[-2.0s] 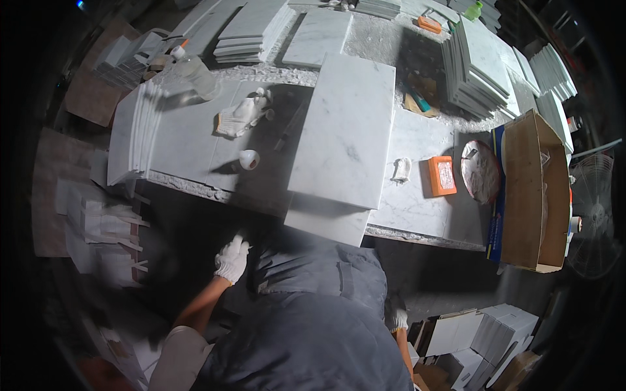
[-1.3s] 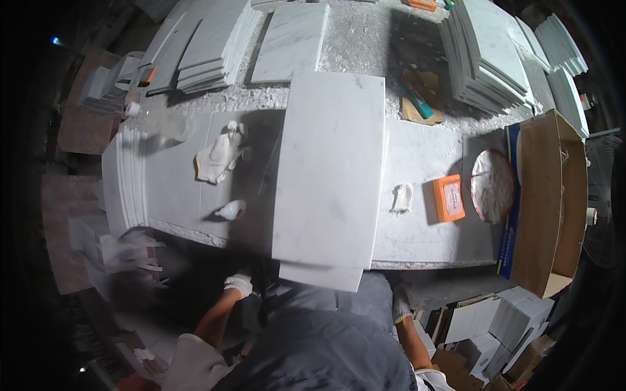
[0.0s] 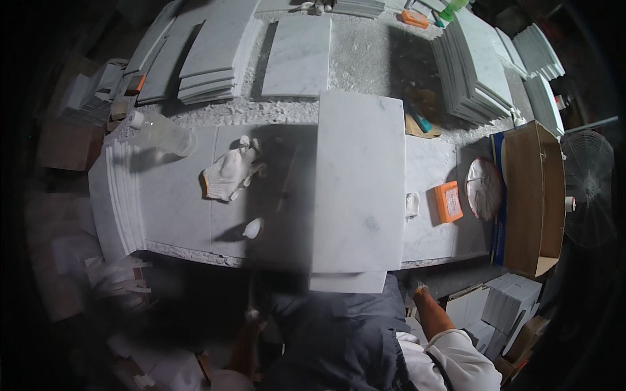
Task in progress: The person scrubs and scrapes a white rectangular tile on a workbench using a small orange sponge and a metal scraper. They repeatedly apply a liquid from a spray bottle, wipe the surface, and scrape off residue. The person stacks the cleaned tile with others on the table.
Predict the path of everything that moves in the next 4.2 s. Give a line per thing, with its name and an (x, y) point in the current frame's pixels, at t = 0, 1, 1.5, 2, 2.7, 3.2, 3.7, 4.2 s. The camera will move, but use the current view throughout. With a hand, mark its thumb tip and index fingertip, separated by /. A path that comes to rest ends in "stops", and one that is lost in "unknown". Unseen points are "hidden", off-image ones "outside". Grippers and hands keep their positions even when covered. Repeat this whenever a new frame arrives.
flat metal scraper blade: hidden (464, 289) (480, 262) (468, 245) (478, 211) (473, 197) stops
small white squeeze bottle: (253, 228) (253, 228) (253, 228) (253, 228) (253, 228) (244, 214) (254, 212) (251, 207)
left hand: (265, 304)/(259, 291) (275, 303)/(272, 294) (266, 305)/(260, 298) (255, 284)/(237, 277) (237, 217)/(207, 213) (231, 210)/(215, 206) (237, 207)/(216, 201) (243, 200)/(221, 190)
right hand: (405, 288)/(407, 283) (454, 299)/(450, 298) (470, 275)/(469, 268) (464, 260)/(464, 251) (479, 227)/(483, 218) (472, 207)/(474, 201) (471, 208)/(471, 202) (476, 208)/(477, 201)

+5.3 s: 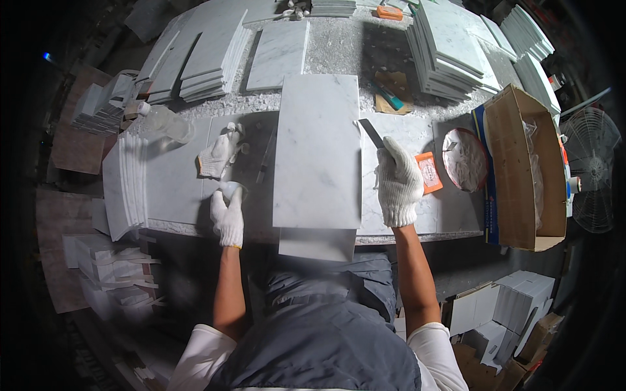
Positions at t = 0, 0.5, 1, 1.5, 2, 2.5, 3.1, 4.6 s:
flat metal scraper blade: (372, 134) (390, 133) (365, 118) (355, 118) (390, 134) (387, 172) stops
small white squeeze bottle: (231, 191) (257, 154) (303, 130) (305, 131) (310, 130) (319, 113) (325, 115) (327, 116)
left hand: (237, 189)/(227, 193) (270, 159)/(265, 149) (313, 139)/(299, 127) (316, 138)/(300, 127) (318, 136)/(302, 115) (307, 124)/(318, 100) (320, 115)/(325, 103) (318, 117)/(328, 104)
right hand: (383, 151)/(391, 135) (390, 154)/(383, 152) (373, 133)/(373, 119) (363, 129)/(365, 119) (394, 149)/(396, 135) (392, 188)/(395, 168) stops

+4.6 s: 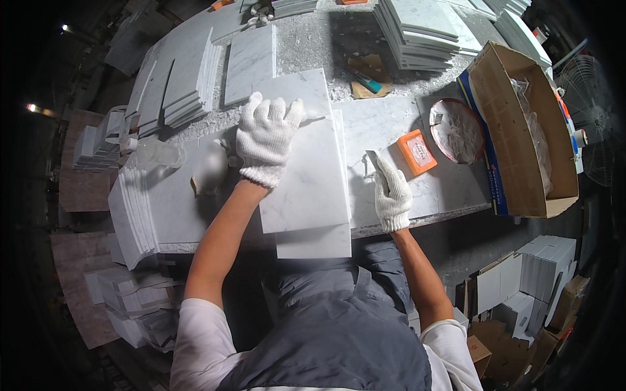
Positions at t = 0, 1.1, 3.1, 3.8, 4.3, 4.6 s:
flat metal scraper blade: (373, 159) (379, 157) (449, 139) (451, 139) (348, 117) (345, 116)
small white squeeze bottle: (295, 115) hidden (219, 209) stops
left hand: (291, 118)/(297, 104) (221, 195)/(208, 194) (310, 156)/(297, 121) stops
right hand: (380, 175)/(379, 154) (384, 172)/(385, 156) (451, 155)/(454, 148) (450, 150)/(450, 141) (364, 123)/(362, 114) (361, 123)/(360, 110)

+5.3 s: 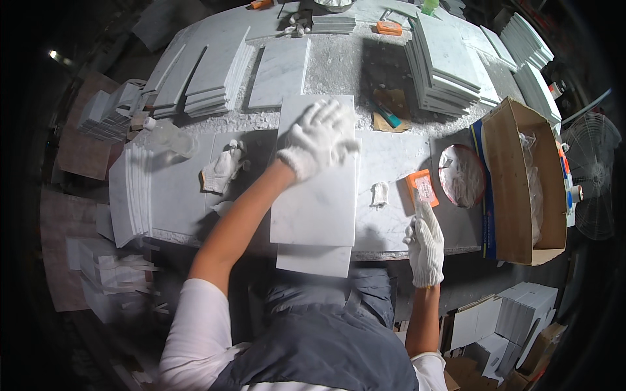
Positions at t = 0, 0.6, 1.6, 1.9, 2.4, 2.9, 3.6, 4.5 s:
flat metal scraper blade: (422, 197) (424, 208) (373, 139) (351, 131) (345, 131) (341, 144) (340, 139) (335, 147)
left hand: (353, 148)/(350, 115) (348, 188)/(352, 149) (338, 214)/(339, 180) (338, 214)/(339, 180) (340, 216)/(340, 182) (342, 216)/(341, 184) (345, 216)/(344, 182) (344, 214)/(341, 179)
right hand: (417, 219)/(420, 202) (420, 221)/(414, 217) (388, 152)/(388, 141) (368, 140)/(366, 128) (365, 141)/(359, 128) (360, 153)/(352, 142) (363, 145)/(353, 135) (355, 146)/(346, 140)

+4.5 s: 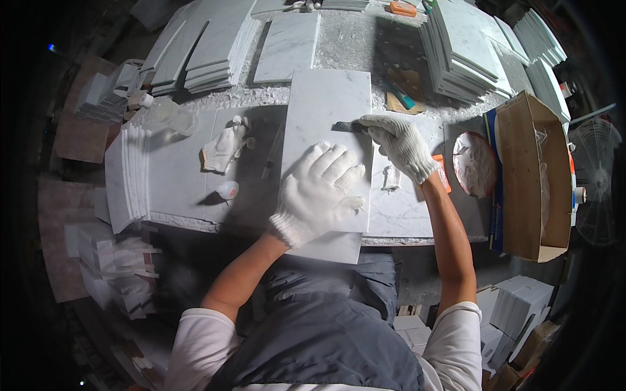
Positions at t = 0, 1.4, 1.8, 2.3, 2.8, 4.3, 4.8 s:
flat metal scraper blade: (348, 126) (353, 108) (353, 103) (399, 163) (436, 186) (409, 221) (405, 222)
flat metal scraper blade: (461, 151) (461, 151) (461, 151) (461, 151) (461, 151) hidden (421, 215)
left hand: (356, 198)/(355, 160) (358, 201)/(358, 166) (358, 200)/(356, 165) (347, 186)/(351, 162) (416, 285)/(430, 260) (402, 233)/(404, 234) (394, 231)/(393, 231)
right hand: (370, 125)/(361, 118) (374, 117)/(366, 108) (373, 111)/(364, 102) (414, 174)/(408, 163) (432, 214)/(440, 193) (460, 207)/(465, 198) (420, 230)/(427, 217)

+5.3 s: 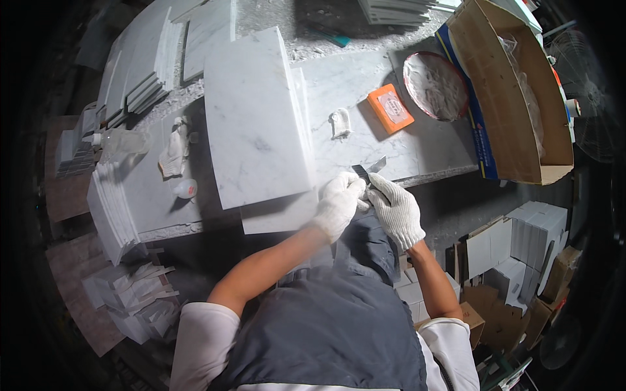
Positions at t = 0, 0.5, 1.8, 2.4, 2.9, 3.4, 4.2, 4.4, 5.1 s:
flat metal scraper blade: (362, 174) (368, 169) (381, 166) (374, 168) (382, 166) (402, 160) (376, 177) (392, 169) (377, 180)
left hand: (362, 181)/(362, 182) (362, 180)/(364, 181) (364, 182)/(365, 183) (363, 181)/(365, 182) (363, 180)/(365, 182) (371, 180)/(374, 170) (363, 187)/(365, 185) (360, 187)/(363, 182) (361, 183)/(368, 175)
right hand: (375, 189)/(377, 173) (376, 186)/(378, 172) (386, 186)/(386, 172) (380, 188)/(384, 172) (378, 184)/(383, 170) (404, 177)/(409, 161) (389, 192)/(387, 176) (393, 188)/(392, 172) (384, 197)/(386, 178)

